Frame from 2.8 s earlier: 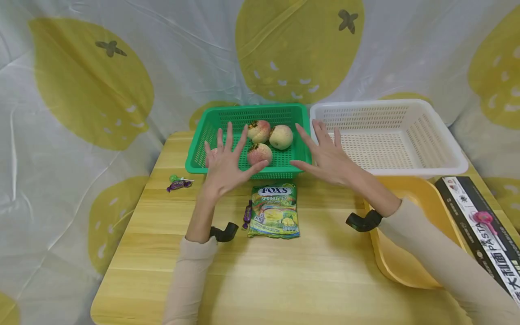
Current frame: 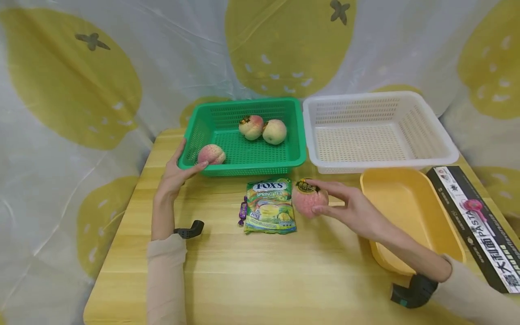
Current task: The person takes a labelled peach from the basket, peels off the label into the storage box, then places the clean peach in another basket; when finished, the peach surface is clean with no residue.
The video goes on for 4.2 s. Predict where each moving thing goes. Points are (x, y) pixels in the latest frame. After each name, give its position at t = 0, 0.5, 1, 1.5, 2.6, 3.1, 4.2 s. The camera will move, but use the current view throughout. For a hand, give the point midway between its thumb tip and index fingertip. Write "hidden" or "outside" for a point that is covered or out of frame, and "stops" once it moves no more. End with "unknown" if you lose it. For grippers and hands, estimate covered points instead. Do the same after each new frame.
pink peach: (310, 200) (315, 226) (320, 221) (321, 220) (324, 217) stops
round black and gold label: (306, 187) (312, 214) (316, 210) (320, 211) (326, 209) (341, 200) (374, 194)
left hand: (188, 150) (186, 150) (259, 171) (312, 206) (320, 211) stops
right hand: (306, 195) (312, 224) (318, 219) (320, 217) (327, 205) (343, 194) (371, 189)

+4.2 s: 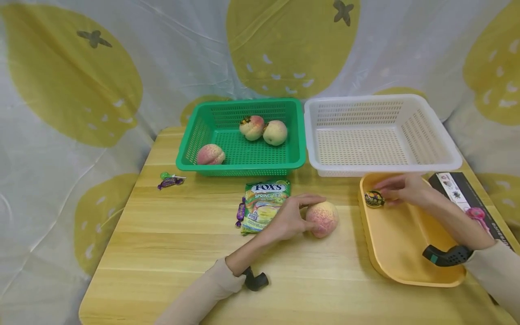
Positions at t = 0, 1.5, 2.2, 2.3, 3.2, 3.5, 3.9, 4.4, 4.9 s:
pink peach: (322, 219) (327, 217) (339, 148) (342, 144) (351, 155) (351, 156) (341, 140) stops
left hand: (318, 214) (322, 212) (337, 142) (340, 138) (349, 150) (348, 149) (347, 149) (217, 139) (187, 148)
right hand: (371, 193) (442, 128) (439, 132) stops

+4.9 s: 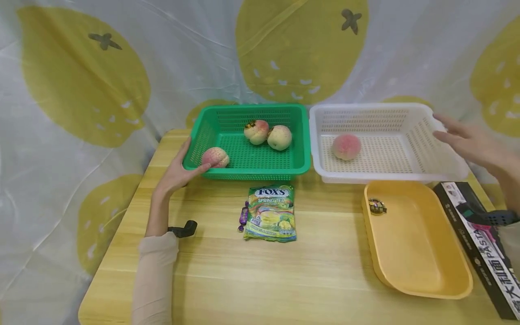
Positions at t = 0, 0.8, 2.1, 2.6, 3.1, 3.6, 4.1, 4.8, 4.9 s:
pale yellow peach: (279, 137) (279, 137) (278, 141) (279, 142) (276, 146) (288, 156) (321, 211) (328, 213) (328, 213)
left hand: (193, 151) (192, 152) (193, 152) (192, 152) (193, 153) (192, 151) (191, 151) (205, 148) (233, 156)

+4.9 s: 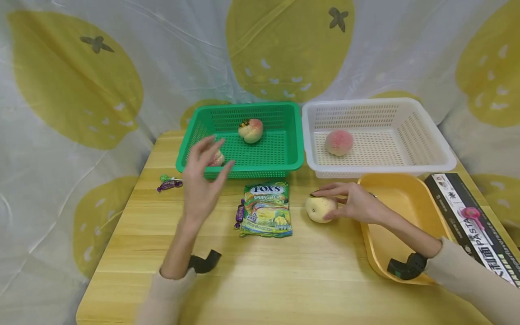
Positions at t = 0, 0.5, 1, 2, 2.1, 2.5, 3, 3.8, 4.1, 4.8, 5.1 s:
round black and gold label: hidden hidden (330, 196) (325, 202) (326, 204) (326, 204) (369, 188) (388, 201) stops
left hand: (225, 154) (312, 201) (319, 202) (317, 201) (316, 202) (315, 202) (316, 203) (315, 202) (315, 202) (318, 203) (320, 205)
right hand: (313, 208) (317, 208) (326, 200) (324, 203) (324, 201) (326, 198) (368, 182) (389, 195) (394, 192) (426, 146) (430, 124)

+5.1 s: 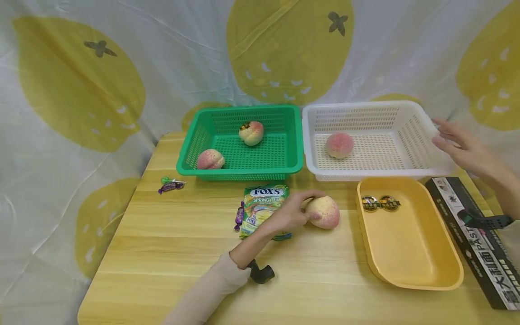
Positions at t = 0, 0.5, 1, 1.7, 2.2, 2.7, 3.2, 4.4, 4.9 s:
pale yellow peach: (323, 212) (327, 212) (342, 152) (349, 162) stops
left hand: (319, 208) (323, 205) (340, 144) (346, 158) (348, 156) (328, 158) (193, 147) (187, 153) (187, 153)

